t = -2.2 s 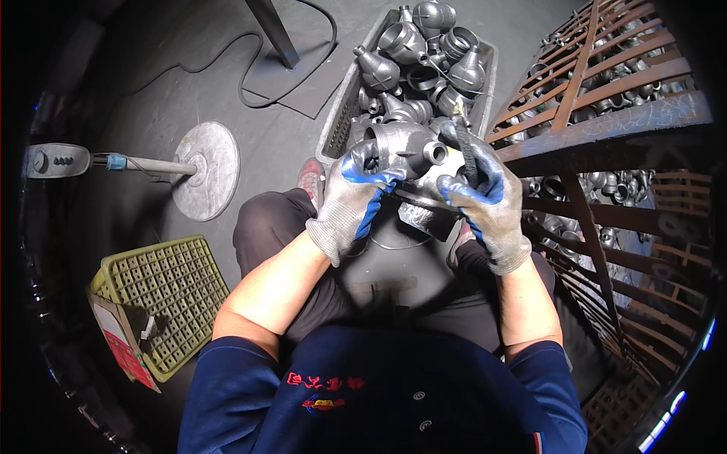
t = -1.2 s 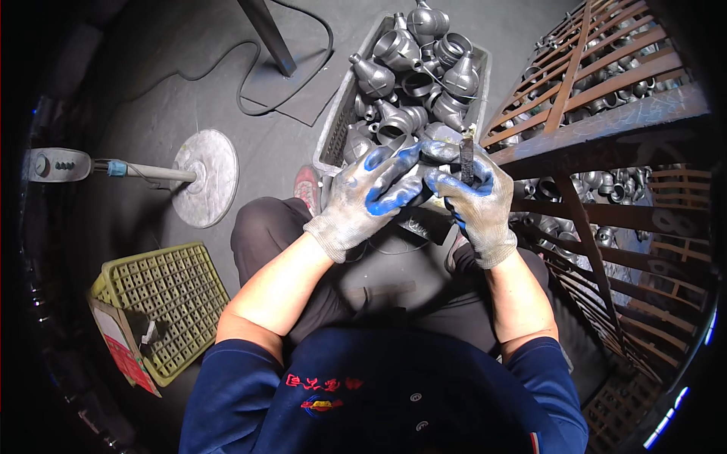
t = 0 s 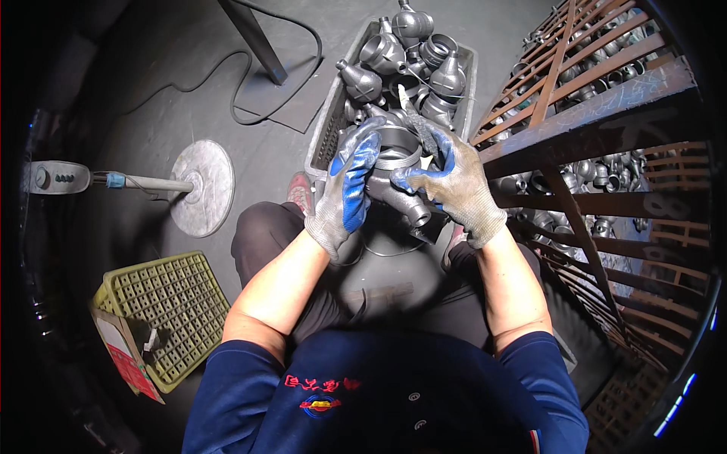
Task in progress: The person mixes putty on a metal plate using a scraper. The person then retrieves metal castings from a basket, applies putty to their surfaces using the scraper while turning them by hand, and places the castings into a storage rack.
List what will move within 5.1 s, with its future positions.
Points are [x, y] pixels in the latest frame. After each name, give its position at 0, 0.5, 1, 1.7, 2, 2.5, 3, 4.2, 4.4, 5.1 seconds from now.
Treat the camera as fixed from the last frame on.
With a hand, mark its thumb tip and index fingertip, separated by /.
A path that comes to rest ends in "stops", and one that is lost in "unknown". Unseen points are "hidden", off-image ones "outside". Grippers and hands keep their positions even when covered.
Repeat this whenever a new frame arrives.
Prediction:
metal scraper: [416, 123] [466, 127] [453, 146] [437, 118] [429, 134] [428, 153] [421, 154] [423, 163] stops
silver valve casting: [395, 168] [375, 158] [372, 155] [383, 141] [370, 142] [369, 156] stops
left hand: [368, 142]/[383, 129] [331, 116]/[396, 119] [328, 117]/[389, 119] [384, 154]/[391, 134] [393, 160]/[378, 123] [392, 170]/[366, 128] [394, 180]/[360, 130] [397, 181]/[355, 127] [400, 179]/[364, 129] [394, 185]/[350, 129]
right hand: [404, 177]/[419, 123] [444, 146]/[434, 136] [419, 172]/[421, 141] [419, 140]/[419, 144] [407, 154]/[413, 154] [438, 176]/[429, 139] [439, 182]/[428, 144] [442, 188]/[430, 155] stops

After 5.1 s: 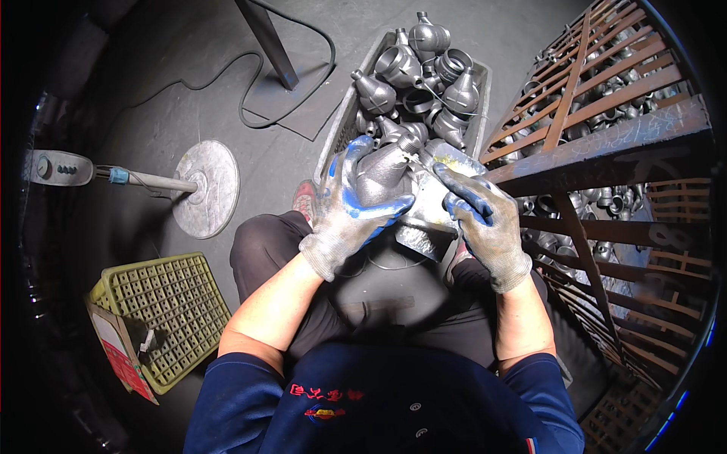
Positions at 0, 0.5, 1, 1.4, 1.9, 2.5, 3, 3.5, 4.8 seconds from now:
metal scraper: [441, 182] [436, 191] [437, 193] [432, 131] [443, 138] [467, 141] [422, 191] [449, 177] [500, 146]
silver valve casting: [384, 174] [388, 174] [388, 175] [402, 193] [406, 194] [416, 203] [392, 186] [400, 187] [385, 162]
left hand: [407, 202]/[366, 143] [405, 203]/[367, 135] [408, 205]/[370, 140] [425, 218]/[404, 161] [426, 222]/[407, 165] [420, 205]/[424, 175] [420, 210]/[408, 167] [419, 202]/[399, 153] [370, 140]/[420, 142]
right hand: [457, 208]/[447, 175] [458, 211]/[447, 184] [449, 209]/[442, 185] [417, 181]/[424, 153] [417, 183]/[420, 163] [450, 168]/[442, 151] [427, 206]/[418, 168] [445, 194]/[436, 162] [484, 160]/[465, 148]

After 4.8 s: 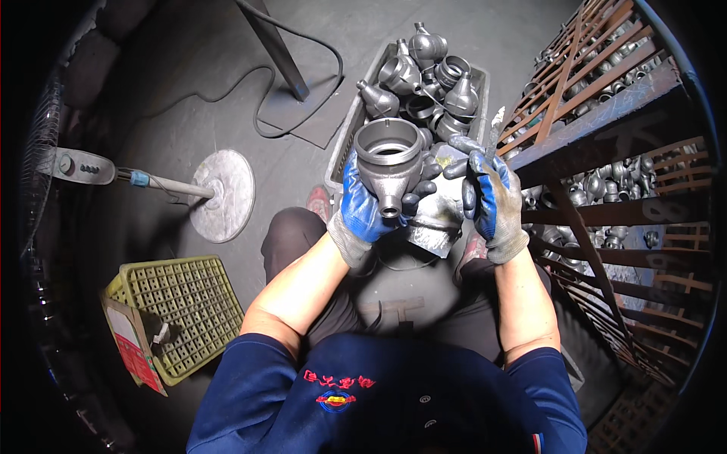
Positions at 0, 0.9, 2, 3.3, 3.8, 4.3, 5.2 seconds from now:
metal scraper: [492, 142] hidden [454, 177] [466, 132] [423, 179] [414, 179] [420, 168]
silver valve casting: [400, 74] [400, 74] [403, 72] [391, 146] [371, 138] [365, 140] [368, 145]
right hand: [477, 155]/[460, 146] [432, 199]/[424, 184] [439, 199]/[432, 185] [471, 156]/[468, 130] [434, 197]/[425, 169] [430, 200]/[418, 173] [437, 196]/[426, 169]

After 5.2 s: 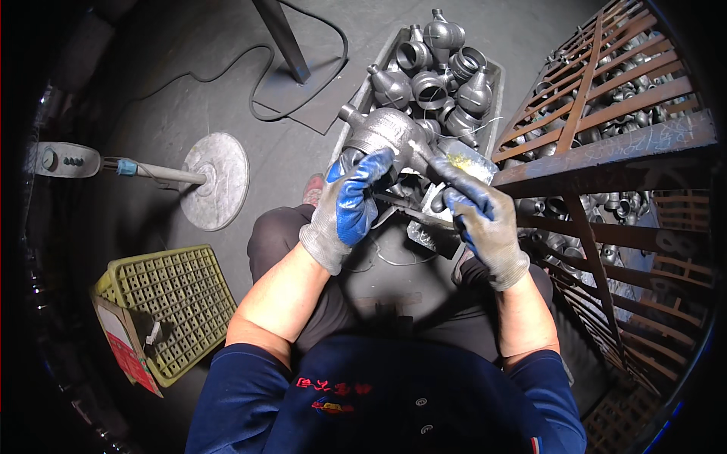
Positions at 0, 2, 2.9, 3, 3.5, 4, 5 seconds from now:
metal scraper: [437, 168] [516, 132] [482, 131] [484, 130] [486, 134] [509, 139] hidden
silver valve casting: [386, 141] [442, 162] [414, 155] [415, 156] [414, 156] [428, 140] hidden
left hand: [384, 160]/[395, 144] [404, 165]/[414, 140] [364, 127]/[376, 129] [366, 127]/[378, 129] [366, 126]/[382, 135] [376, 127]/[384, 102] unknown
right hand: [454, 199]/[444, 169] [494, 141]/[483, 131] [470, 146]/[454, 145] [470, 147]/[455, 147] [471, 150]/[457, 148] [504, 151]/[476, 149] [429, 212]/[423, 214]

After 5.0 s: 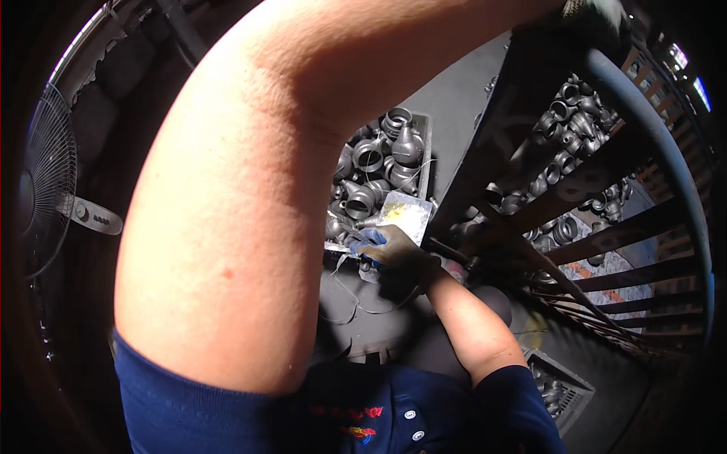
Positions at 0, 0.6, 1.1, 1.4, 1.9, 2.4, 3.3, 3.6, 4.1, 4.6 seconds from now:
metal scraper: hidden [365, 228] [382, 206] [387, 170] [400, 161] [409, 155] [365, 188] [359, 197] [394, 174] [375, 180]
silver valve casting: [334, 161] [334, 161] [330, 157] [324, 164] [340, 173] [346, 188] [323, 190] [319, 188] [339, 189] [342, 229]
left hand: outside [324, 141]/[312, 144] [320, 148]/[318, 147] [288, 172]/[285, 164] [302, 185]/[301, 176] [291, 187]/[305, 178] [292, 180]/[327, 168] [287, 178]/[319, 166] [285, 184]/[296, 177] [337, 232]/[344, 231]
right hand: [356, 249]/[356, 253] [361, 247]/[357, 243] [371, 216]/[364, 213] [385, 178]/[375, 181] [380, 178]/[372, 174] [392, 168]/[393, 170] [350, 211]/[349, 204] [343, 214]/[346, 203] [371, 199]/[373, 186] [366, 208]/[366, 195]

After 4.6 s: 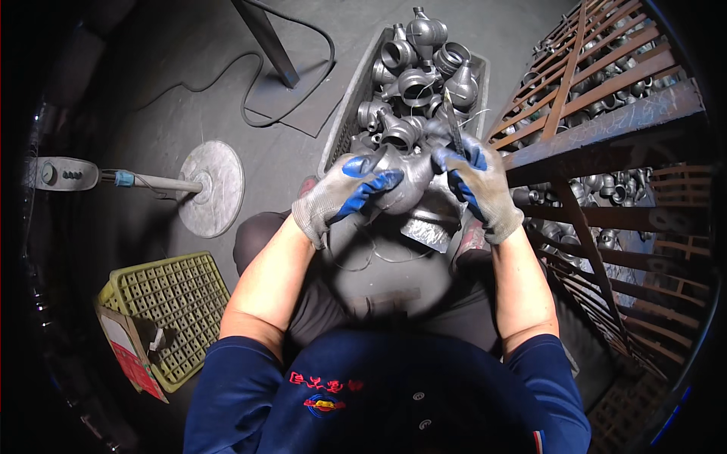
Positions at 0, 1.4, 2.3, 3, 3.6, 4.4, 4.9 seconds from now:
metal scraper: [453, 127] [432, 158] [447, 126] [453, 118] [461, 122] [471, 119] [498, 116]
silver valve casting: [401, 178] [375, 147] [390, 157] [400, 165] [402, 162] [404, 168] [415, 136]
left hand: [399, 184]/[403, 182] [375, 165]/[378, 155] [387, 163]/[389, 155] [406, 175]/[408, 164] [400, 168]/[406, 155] [396, 174]/[405, 155] [362, 127]/[386, 135]
right hand: [441, 160]/[436, 142] [453, 180]/[440, 154] [433, 154]/[444, 125] [428, 145]/[430, 131] [437, 145]/[437, 124] [456, 133]/[449, 117] [471, 124]/[467, 126]

